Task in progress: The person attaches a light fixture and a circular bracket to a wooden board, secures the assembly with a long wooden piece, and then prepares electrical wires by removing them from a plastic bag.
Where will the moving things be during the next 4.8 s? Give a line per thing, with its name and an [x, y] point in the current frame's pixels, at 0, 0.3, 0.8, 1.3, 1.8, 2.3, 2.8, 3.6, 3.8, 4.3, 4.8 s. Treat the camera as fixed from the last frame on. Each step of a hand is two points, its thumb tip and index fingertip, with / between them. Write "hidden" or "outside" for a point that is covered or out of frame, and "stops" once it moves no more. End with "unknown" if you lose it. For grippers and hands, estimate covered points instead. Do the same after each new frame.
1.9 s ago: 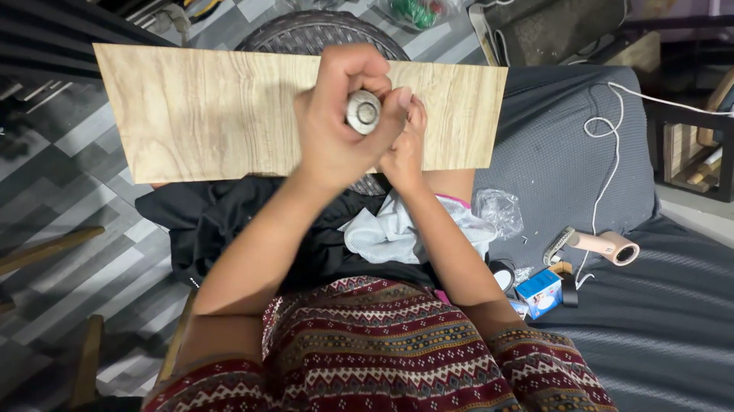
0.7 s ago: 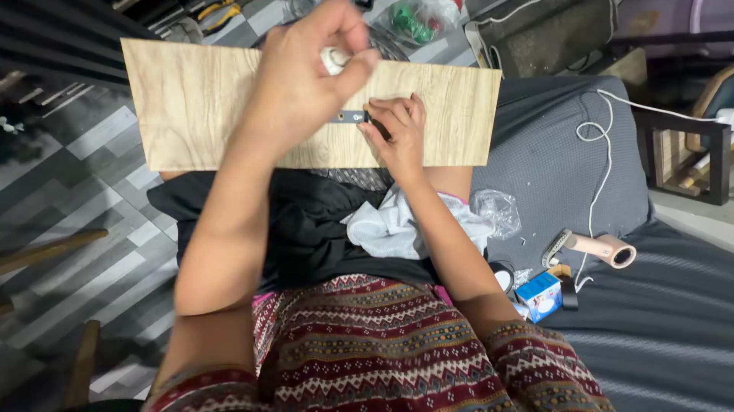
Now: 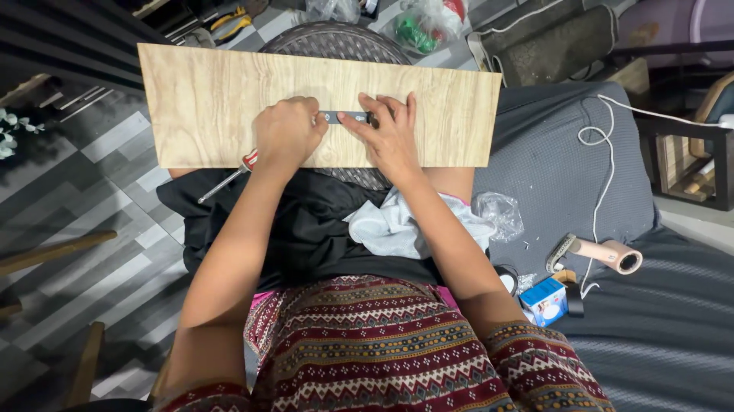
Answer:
red and white screwdriver: [243, 167] [218, 195] [522, 181] outside [684, 315] [572, 232] stops
round black light fixture with white face: [506, 280] [506, 280] [506, 280] [516, 283] [512, 286] [464, 201] [375, 170] [311, 87] [323, 79] [321, 70] [295, 154]
left hand: [321, 116]/[311, 119] [305, 124]/[292, 121] [624, 139]/[600, 150] [545, 310]/[577, 299] [550, 309]/[588, 283] [532, 200]/[535, 178] [375, 166]/[400, 144] [308, 67]/[324, 36] [330, 56]/[335, 25] [327, 50]/[336, 1] [295, 146]/[298, 100]
right hand: [362, 129]/[341, 116] [348, 136]/[328, 122] [520, 226]/[528, 190] [603, 298]/[595, 301] [569, 293]/[563, 303] [559, 258]/[570, 259] [426, 183]/[426, 168] [355, 86]/[356, 82] [353, 80]/[357, 75] [359, 76]/[359, 70] [392, 116]/[381, 91]

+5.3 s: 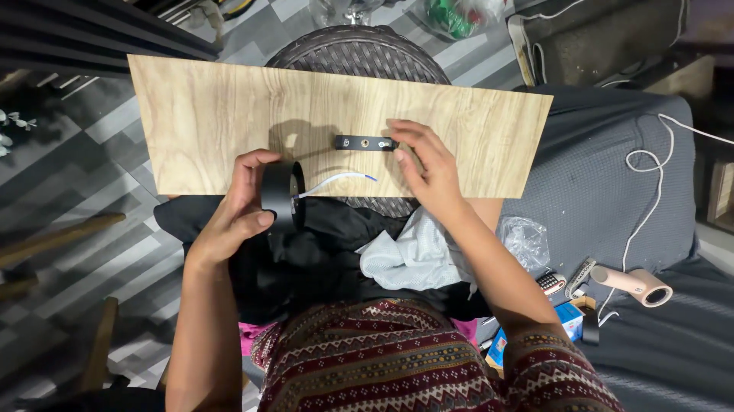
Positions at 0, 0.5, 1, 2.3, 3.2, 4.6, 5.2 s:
light wooden board: [339, 136] [339, 136] [339, 136] [339, 136] [339, 136] [345, 156] [340, 157]
round black light fixture with white face: [283, 197] [316, 218] [334, 242] [352, 253] [339, 226] [356, 229] [353, 224]
left hand: [272, 224]/[276, 156] [330, 257]/[318, 196] [334, 277]/[345, 230] [343, 291]/[369, 244] [342, 260]/[344, 206] [370, 209]/[349, 197] [363, 207]/[354, 210]
right hand: [395, 155]/[390, 143] [370, 185]/[371, 167] [359, 198]/[359, 187] [352, 197]/[354, 188] [353, 186]/[353, 165] [363, 138]/[400, 108] [369, 166]/[409, 152]

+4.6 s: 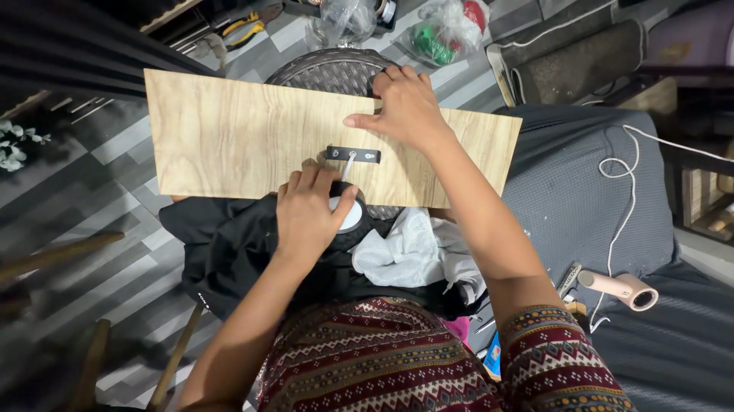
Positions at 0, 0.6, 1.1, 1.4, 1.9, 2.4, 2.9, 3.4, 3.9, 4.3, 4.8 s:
light wooden board: [333, 145] [325, 142] [313, 158] [314, 177] [309, 206] [302, 175] [307, 152] [312, 147] [313, 139] [313, 129] [310, 128]
round black light fixture with white face: [343, 209] [340, 207] [337, 220] [340, 226] [344, 221] [347, 216] [339, 197] [337, 198] [337, 180] [338, 161] [324, 145]
left hand: [356, 190]/[336, 179] [349, 190]/[341, 194] [339, 186]/[337, 192] [342, 198]/[336, 197] [343, 230]/[329, 216] [340, 204]/[333, 192] [362, 218]/[307, 176] [362, 212]/[310, 183] [355, 198]/[326, 169] [356, 183]/[329, 135] [344, 166]/[300, 119]
right hand: [349, 126]/[383, 99] [353, 147]/[391, 135] [344, 180]/[370, 164] [368, 205]/[378, 184] [371, 238]/[381, 215] [368, 204]/[379, 180] [370, 176]/[383, 155] [370, 161]/[383, 141] [370, 150]/[383, 130] [367, 118]/[377, 98] [344, 106]/[351, 88]

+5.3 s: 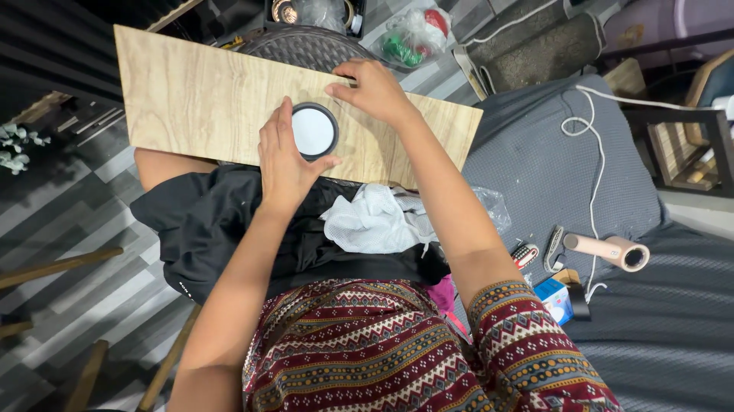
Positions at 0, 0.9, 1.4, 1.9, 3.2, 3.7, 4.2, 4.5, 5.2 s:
light wooden board: [296, 117] [312, 105] [323, 107] [331, 136] [357, 166] [368, 146] [356, 150] [352, 142] [422, 129]
round black light fixture with white face: [311, 130] [335, 124] [344, 128] [348, 171] hidden hidden [385, 173] [380, 158] [427, 135]
left hand: [337, 161]/[285, 96] [338, 155]/[316, 93] [241, 96]/[179, 69] [148, 112]/[158, 89] [215, 198]/[198, 162] [193, 176]/[204, 163] [204, 132]/[198, 146] [207, 119]/[210, 131] [376, 117]/[371, 88]
right hand: [327, 89]/[335, 72] [354, 87]/[361, 67] [357, 129]/[374, 73] [362, 184]/[383, 133] [382, 192]/[370, 184] [399, 171]/[395, 141] [399, 163]/[380, 115] [390, 147]/[373, 108] [422, 139]/[436, 119]

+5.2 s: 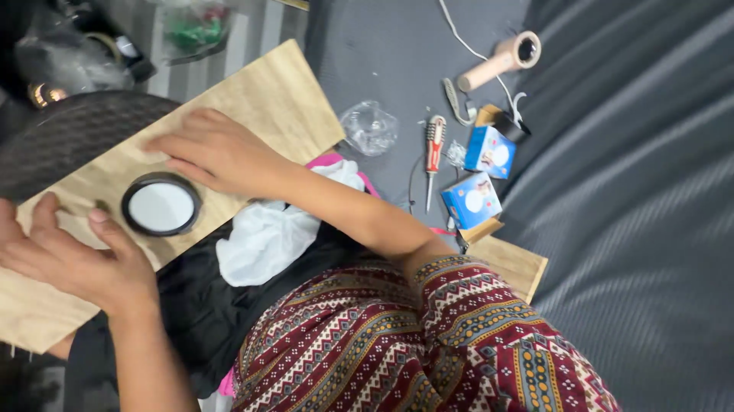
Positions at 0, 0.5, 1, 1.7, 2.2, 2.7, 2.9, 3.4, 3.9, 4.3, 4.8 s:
small clear packet of screws: [456, 153] [456, 153] [442, 131] [410, 141] [407, 158] [405, 158] [411, 139] [416, 100] hidden hidden hidden
clear plastic bag: [368, 127] [368, 127] [368, 127] [368, 127] [368, 127] [368, 127] [368, 127] [368, 127] [368, 127] [354, 141] [373, 116]
left hand: [90, 219]/[53, 204] [329, 130]/[334, 110] [333, 133]/[336, 117] [413, 149]/[407, 140] [400, 155]/[402, 154] [396, 146]/[393, 141] [405, 125]/[400, 122] [400, 92]/[400, 98] [339, 32]/[322, 32] [347, 120]/[345, 113] [385, 89]/[384, 98]
right hand: [165, 175]/[150, 149] [561, 306]/[556, 298] [443, 140]/[445, 123] [423, 141]/[429, 137] [427, 150]/[427, 146] [414, 153]/[416, 140] [411, 139]/[414, 134] [440, 74]/[441, 74] [423, 103]/[418, 102] [377, 130]/[374, 125] [384, 118]/[379, 124]

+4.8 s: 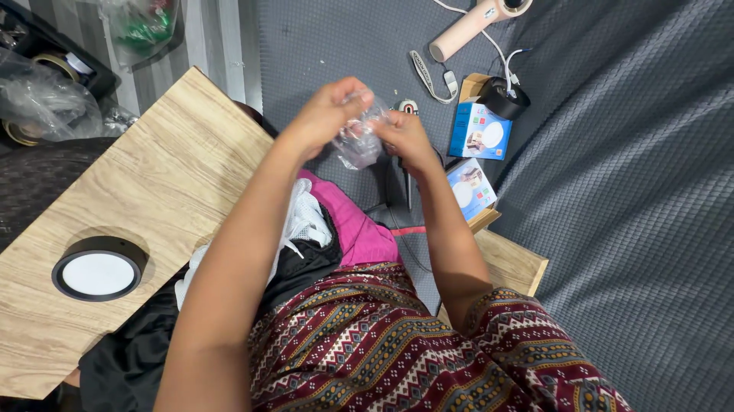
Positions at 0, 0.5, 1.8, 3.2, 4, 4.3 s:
clear plastic bag: [359, 133] [362, 140] [357, 121] [358, 107] [354, 134] [350, 133]
left hand: [371, 97]/[371, 105] [372, 102]/[368, 104] [394, 144]/[370, 69] [340, 121]/[314, 31] [346, 156]/[338, 126] [350, 159]/[355, 125]
right hand: [376, 122]/[371, 126] [381, 136]/[386, 146] [297, 191]/[321, 204] [398, 160]/[400, 190] [367, 138]/[361, 138] [377, 142]/[368, 126]

